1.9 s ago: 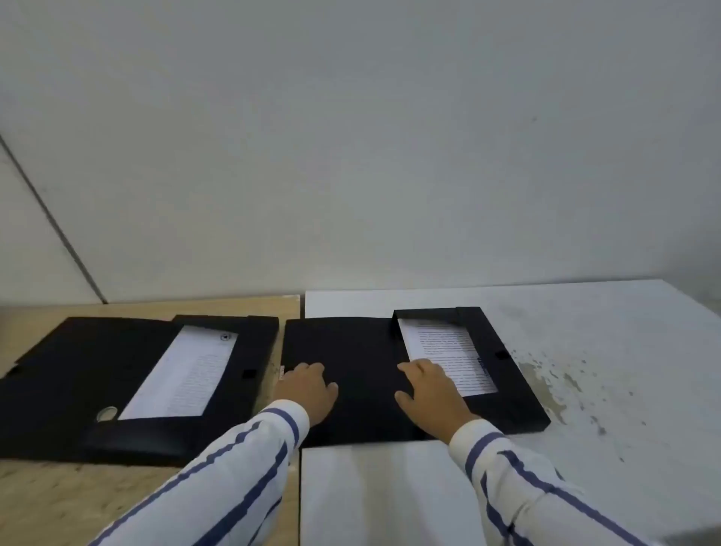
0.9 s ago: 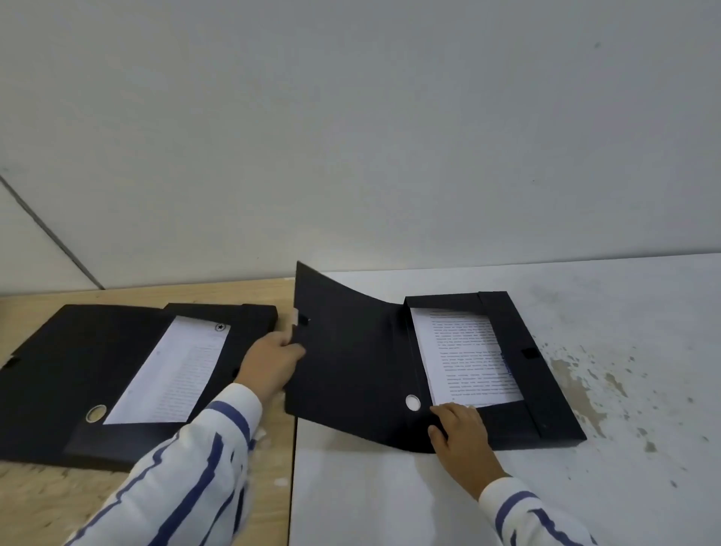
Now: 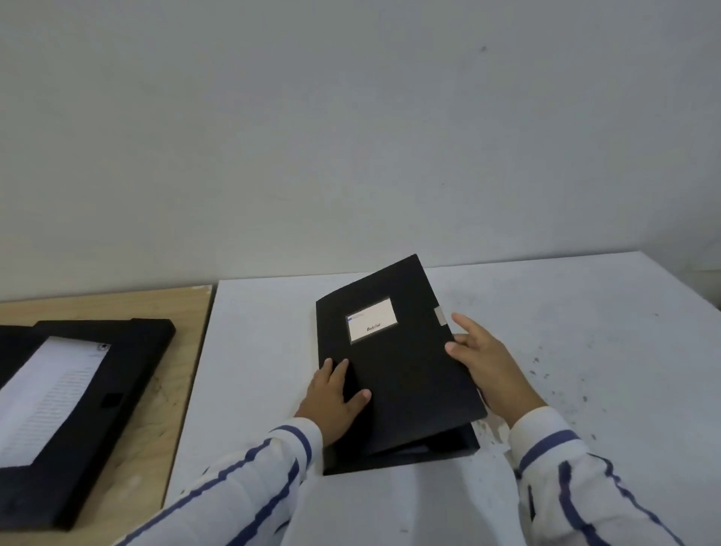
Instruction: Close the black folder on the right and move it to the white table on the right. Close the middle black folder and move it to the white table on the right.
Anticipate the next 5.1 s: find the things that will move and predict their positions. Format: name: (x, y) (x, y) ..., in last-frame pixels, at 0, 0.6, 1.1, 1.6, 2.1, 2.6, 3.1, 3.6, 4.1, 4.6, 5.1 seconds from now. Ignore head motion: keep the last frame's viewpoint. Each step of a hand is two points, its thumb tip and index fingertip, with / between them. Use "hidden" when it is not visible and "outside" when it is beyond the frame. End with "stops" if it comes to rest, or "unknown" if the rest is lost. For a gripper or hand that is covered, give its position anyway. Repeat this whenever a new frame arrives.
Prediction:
black box folder with white label: (397, 366) (386, 381) (386, 370) (415, 328) (415, 323) (421, 320) stops
black box folder with white label: (62, 411) (62, 411) (62, 411) (62, 411) (62, 411) (62, 411) (62, 411) (93, 402) (91, 402) (83, 398) (119, 401)
left hand: (370, 387)/(345, 356) (371, 391)/(339, 358) (362, 380)/(328, 356) (396, 332)/(364, 312) (380, 332)/(349, 316) (270, 357)/(252, 339) (39, 424)/(31, 400) outside outside outside outside
right hand: (445, 338)/(447, 313) (426, 387)/(439, 360) (432, 379)/(448, 356) (456, 331)/(466, 315) (431, 327)/(439, 304) (289, 360)/(288, 335) (58, 434)/(66, 398) outside outside outside (19, 405)/(69, 362)

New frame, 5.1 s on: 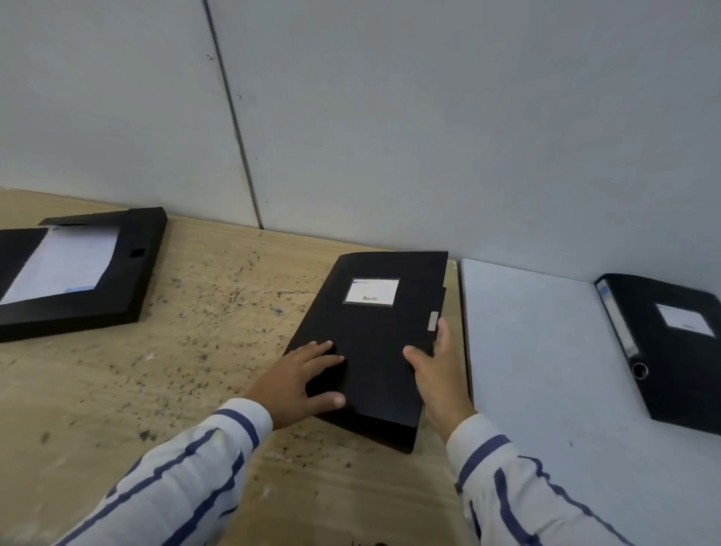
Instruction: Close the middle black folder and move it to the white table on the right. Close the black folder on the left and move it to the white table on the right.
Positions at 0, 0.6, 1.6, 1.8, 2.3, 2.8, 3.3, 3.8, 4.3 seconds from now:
black box folder with white label: (370, 343) (364, 349) (508, 340) (522, 337) (523, 339) (538, 333) (548, 315) stops
left hand: (347, 394)/(342, 351) (334, 356)/(302, 320) (516, 348)/(474, 313) (538, 345)/(495, 312) (546, 348)/(502, 315) (523, 344)/(484, 316) (393, 358)/(363, 324) (104, 432)/(80, 393) outside
right hand: (403, 338)/(427, 311) (389, 402)/(421, 364) (601, 368)/(604, 343) (621, 363)/(624, 340) (615, 359)/(621, 339) (570, 358)/(567, 329) (417, 379)/(412, 339) (115, 452)/(124, 395) outside

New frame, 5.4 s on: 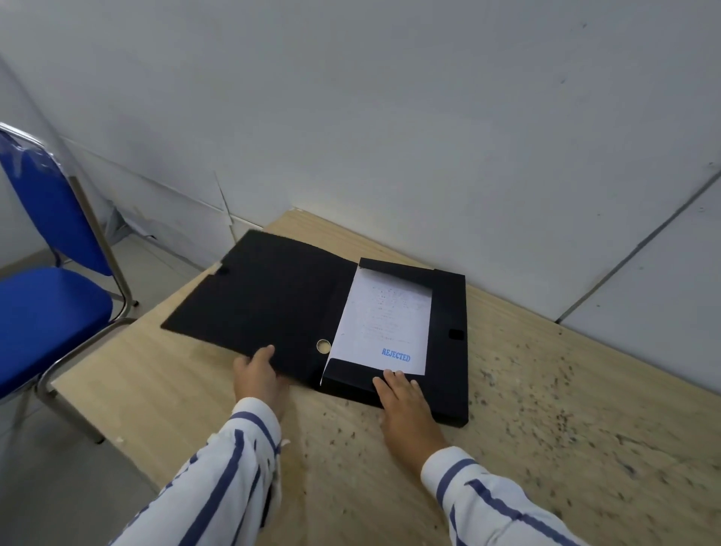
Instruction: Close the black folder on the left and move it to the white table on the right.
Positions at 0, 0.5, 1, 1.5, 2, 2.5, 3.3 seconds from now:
black box folder with white label: (349, 326) (401, 322) (398, 333) (400, 334) (458, 360) (673, 458) outside
left hand: (274, 351)/(268, 350) (376, 371)/(384, 326) (408, 396)/(400, 365) (373, 368)/(342, 331) (425, 398)/(394, 344) (663, 509)/(601, 424) outside
right hand: (384, 405)/(375, 370) (412, 376)/(409, 360) (451, 377)/(464, 359) (440, 393)/(458, 369) (507, 446)/(523, 412) outside outside

